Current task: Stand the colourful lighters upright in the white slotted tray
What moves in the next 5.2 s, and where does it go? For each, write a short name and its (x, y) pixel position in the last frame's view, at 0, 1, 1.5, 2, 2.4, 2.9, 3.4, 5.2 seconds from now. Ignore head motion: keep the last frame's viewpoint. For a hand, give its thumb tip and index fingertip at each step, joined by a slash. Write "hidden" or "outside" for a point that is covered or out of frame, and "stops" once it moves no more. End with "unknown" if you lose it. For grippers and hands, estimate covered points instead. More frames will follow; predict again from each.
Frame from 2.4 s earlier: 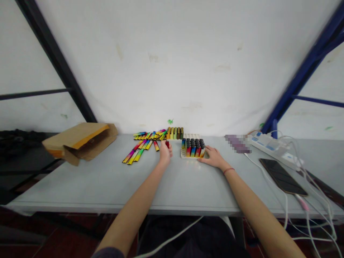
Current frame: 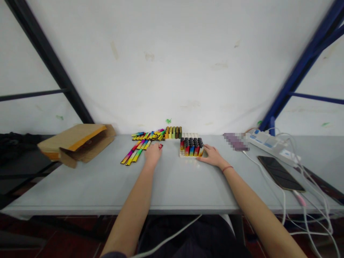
red gradient lighter: (160, 146) (168, 144) (166, 145) (170, 144) (173, 143) (180, 144) (182, 147) (183, 148)
left hand: (161, 148)/(160, 149) (165, 136)/(169, 146) (163, 138)/(167, 146) unknown

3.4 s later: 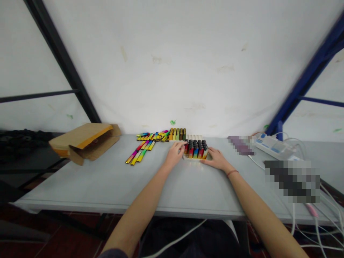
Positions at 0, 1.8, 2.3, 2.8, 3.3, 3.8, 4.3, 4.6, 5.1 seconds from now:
yellow gradient lighter: hidden (177, 146) (176, 148) (174, 147) (174, 145) (185, 146) (188, 148) stops
left hand: (184, 147)/(188, 143) (174, 141)/(178, 145) (174, 143)/(177, 149) (172, 141)/(175, 149) (172, 140)/(176, 147) (189, 147)/(190, 145) (189, 148)/(190, 144) (165, 148)/(163, 141) (151, 146)/(149, 145)

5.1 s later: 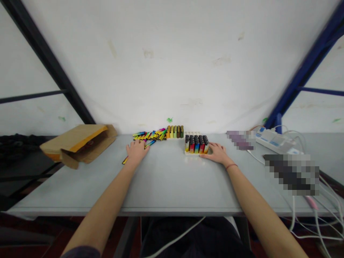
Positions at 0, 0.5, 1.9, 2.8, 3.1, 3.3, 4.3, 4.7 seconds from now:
green gradient lighter: (139, 154) (140, 153) (173, 144) (167, 146) (167, 146) (167, 146) (182, 144) (187, 148)
left hand: (148, 146)/(146, 145) (143, 151)/(134, 147) (172, 148)/(172, 144) (166, 142)/(168, 148) (165, 141)/(168, 147) (166, 140)/(168, 147) (186, 147)/(187, 141) (184, 148)/(188, 143)

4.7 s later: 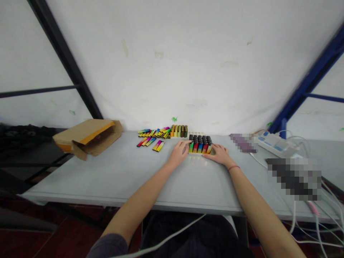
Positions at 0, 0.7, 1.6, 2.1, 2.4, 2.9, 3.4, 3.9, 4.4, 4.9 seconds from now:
white slotted tray of lighters: (200, 148) hidden hidden (197, 133) stops
white slotted tray: (196, 133) (195, 133) (195, 151) stops
green gradient lighter: (191, 146) hidden hidden (190, 132) stops
yellow gradient lighter: (156, 145) (156, 145) (156, 145) (156, 145) (156, 145) (156, 145) (165, 145) (175, 139) (175, 143) (173, 143)
left hand: (188, 147)/(191, 142) (187, 142)/(192, 139) (193, 161)/(196, 159) (193, 161)/(197, 160) (191, 159)/(195, 155) (180, 147)/(180, 145) (166, 146)/(163, 146) (178, 140)/(176, 138) (172, 139)/(176, 145) (171, 139)/(174, 145)

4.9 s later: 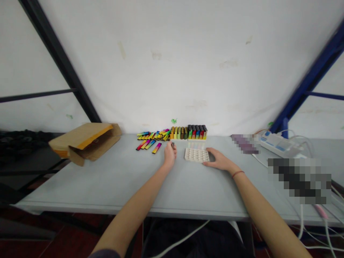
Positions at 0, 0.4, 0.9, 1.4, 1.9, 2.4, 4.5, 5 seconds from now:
yellow gradient lighter: (173, 145) (173, 146) (197, 139) (207, 144) stops
purple gradient lighter: (156, 148) (156, 148) (156, 148) (156, 148) (158, 145) (160, 143) hidden (206, 145)
left hand: (171, 141)/(174, 148) (171, 142)/(174, 148) (199, 141)/(200, 140) (208, 147)/(210, 142) (175, 142)/(176, 141) (162, 143)/(161, 145) unknown

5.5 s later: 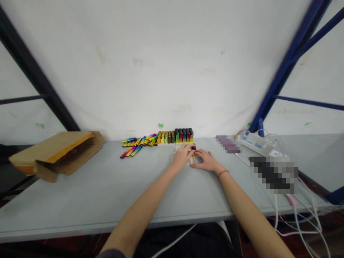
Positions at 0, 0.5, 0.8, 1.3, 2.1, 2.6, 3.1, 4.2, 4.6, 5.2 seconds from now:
blue gradient lighter: (136, 150) (142, 151) (145, 152) (164, 151) (162, 153) (161, 153) (162, 152) (192, 151) stops
magenta gradient lighter: (131, 151) (131, 151) (131, 151) (131, 151) (131, 151) (131, 151) (131, 151) (131, 151) (141, 150) (155, 148)
left hand: (194, 151)/(196, 147) (141, 147)/(143, 146) (144, 153)/(143, 153) (164, 144)/(167, 149) (160, 148)/(162, 156) (159, 147)/(162, 155) (159, 147)/(163, 153) (185, 149)/(187, 145) (137, 150)/(138, 152) (153, 145)/(156, 149)

